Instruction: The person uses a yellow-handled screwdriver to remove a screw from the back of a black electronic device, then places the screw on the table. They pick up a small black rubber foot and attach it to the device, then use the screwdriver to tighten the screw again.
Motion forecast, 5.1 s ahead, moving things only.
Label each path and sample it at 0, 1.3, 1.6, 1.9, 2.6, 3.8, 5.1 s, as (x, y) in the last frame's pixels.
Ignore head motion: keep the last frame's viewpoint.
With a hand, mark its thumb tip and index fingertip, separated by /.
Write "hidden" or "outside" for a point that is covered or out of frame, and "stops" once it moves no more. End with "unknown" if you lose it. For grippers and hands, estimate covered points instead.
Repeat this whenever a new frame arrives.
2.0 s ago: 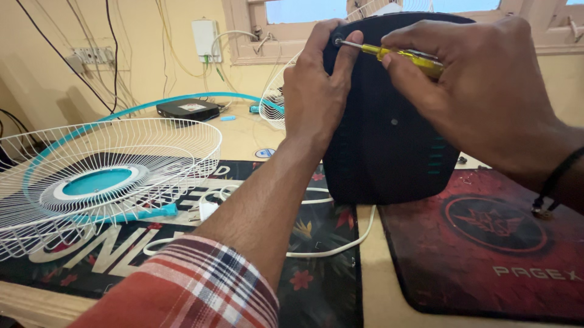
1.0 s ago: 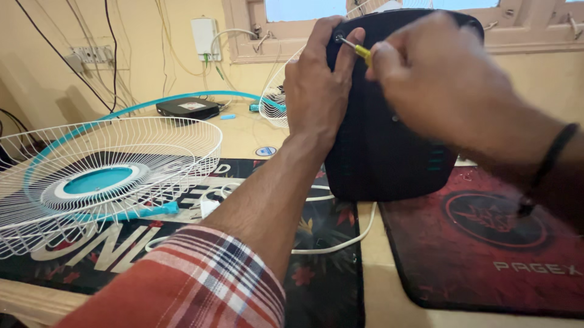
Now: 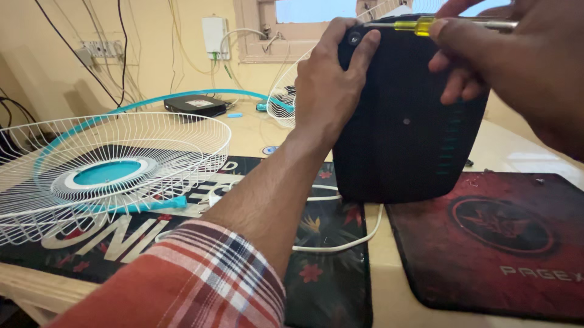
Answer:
yellow-handled screwdriver: (427, 26) (392, 33) (393, 32) (386, 36) (384, 37) (415, 62) (388, 47)
left hand: (374, 37)/(363, 34) (375, 38)/(358, 34) (374, 37)/(357, 31) (372, 40)/(356, 34) (376, 36)/(353, 30) (365, 49)/(369, 11) (367, 49)/(362, 11)
right hand: (441, 22)/(437, 20) (400, 39)/(422, 37) (384, 33)/(396, 25) (394, 53)/(400, 36) (390, 34)/(400, 26) (421, 69)/(417, 55) (390, 57)/(389, 42)

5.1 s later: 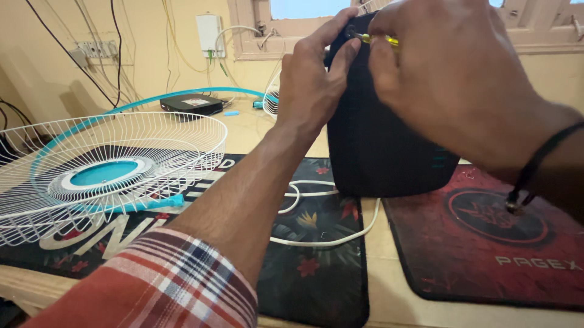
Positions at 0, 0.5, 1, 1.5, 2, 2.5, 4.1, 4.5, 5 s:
yellow-handled screwdriver: (378, 39) (373, 41) (388, 53) (408, 32) (415, 22) (404, 34) (376, 15) (380, 19) (393, 45)
left hand: (359, 42)/(353, 4) (359, 38)/(352, 6) (353, 42)/(348, 11) (351, 39)/(344, 11) (351, 43)/(348, 14) (354, 41)/(351, 11) (357, 41)/(352, 18) stops
right hand: (380, 49)/(380, 34) (387, 40)/(383, 58) (392, 46)/(394, 55) (420, 37)/(421, 27) (411, 38)/(404, 17) (400, 47)/(397, 19) (393, 25)/(386, 20) (389, 17)/(397, 11) (400, 39)/(398, 51)

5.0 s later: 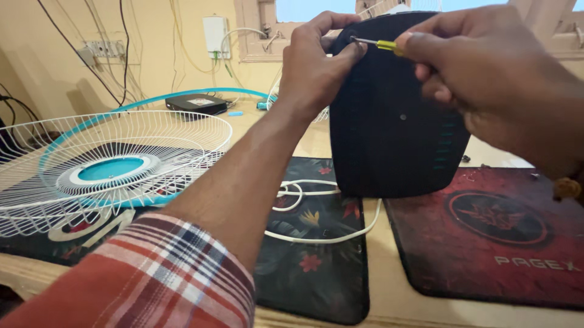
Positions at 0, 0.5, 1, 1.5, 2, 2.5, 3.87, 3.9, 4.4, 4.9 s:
yellow-handled screwdriver: (396, 47) (410, 34) (408, 33) (404, 29) (387, 27) (383, 36) (408, 34) (409, 34) (399, 42) (391, 55)
right hand: (403, 41)/(401, 53) (406, 49)/(411, 29) (402, 49)/(401, 27) (407, 46)/(406, 28) (387, 24)/(390, 18) (382, 36)/(392, 29) (393, 53)/(397, 28) (393, 53)/(396, 28) (395, 57)/(396, 38) (394, 74)/(397, 57)

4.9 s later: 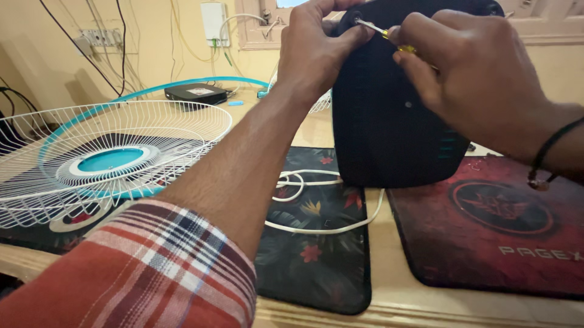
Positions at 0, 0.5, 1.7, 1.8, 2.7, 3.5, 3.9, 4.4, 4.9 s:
yellow-handled screwdriver: (396, 40) (401, 33) (403, 50) (402, 49) (390, 19) (397, 44) (398, 33) (408, 39) (403, 48)
right hand: (398, 60)/(402, 43) (399, 49)/(401, 29) (395, 64)/(400, 49) (386, 59)/(396, 45) (387, 28)/(396, 10) (388, 29)/(392, 42) (401, 34)/(386, 26) (406, 52)/(394, 25) (400, 62)/(385, 32)

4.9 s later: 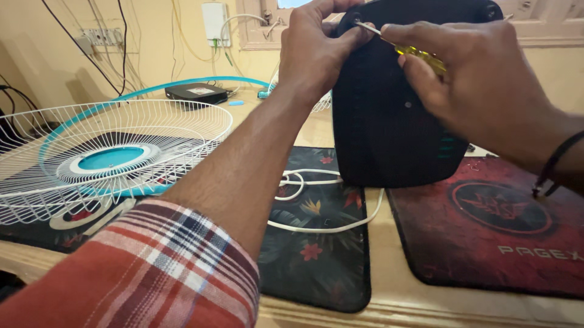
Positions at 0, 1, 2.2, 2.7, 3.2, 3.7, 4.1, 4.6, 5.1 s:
yellow-handled screwdriver: (404, 48) (395, 29) (408, 36) (399, 34) (382, 37) (375, 41) (382, 38) (419, 23) (414, 29)
left hand: (369, 33)/(360, 7) (371, 30)/(358, 6) (367, 30)/(366, 2) (366, 35)/(366, 5) (366, 31)/(358, 3) (379, 41)/(368, 6) (371, 28)/(370, 1) (365, 33)/(366, 2) (365, 33)/(363, 5)
right hand: (401, 63)/(386, 33) (398, 31)/(384, 23) (409, 49)/(399, 23) (405, 49)/(391, 28) (383, 42)/(369, 52) (385, 32)/(374, 42) (406, 32)/(379, 24) (411, 36)/(409, 15) (410, 46)/(405, 21)

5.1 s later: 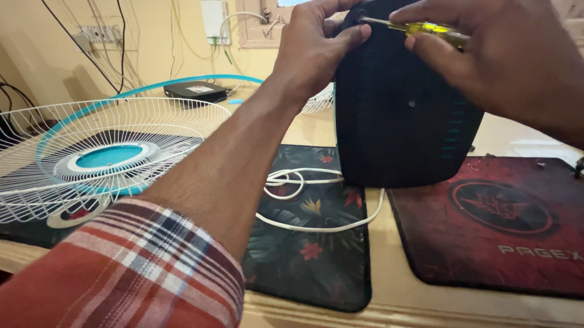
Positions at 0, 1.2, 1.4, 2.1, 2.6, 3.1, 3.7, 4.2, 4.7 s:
yellow-handled screwdriver: (415, 28) (376, 3) (379, 9) (386, 40) (389, 44) (416, 28) (416, 31) (410, 14) hidden
right hand: (411, 45)/(406, 20) (397, 7)/(392, 4) outside (396, 38)/(384, 51) (397, 32)/(370, 44) (405, 37)/(400, 19) (411, 40)/(402, 21) (414, 29)/(411, 17) unknown

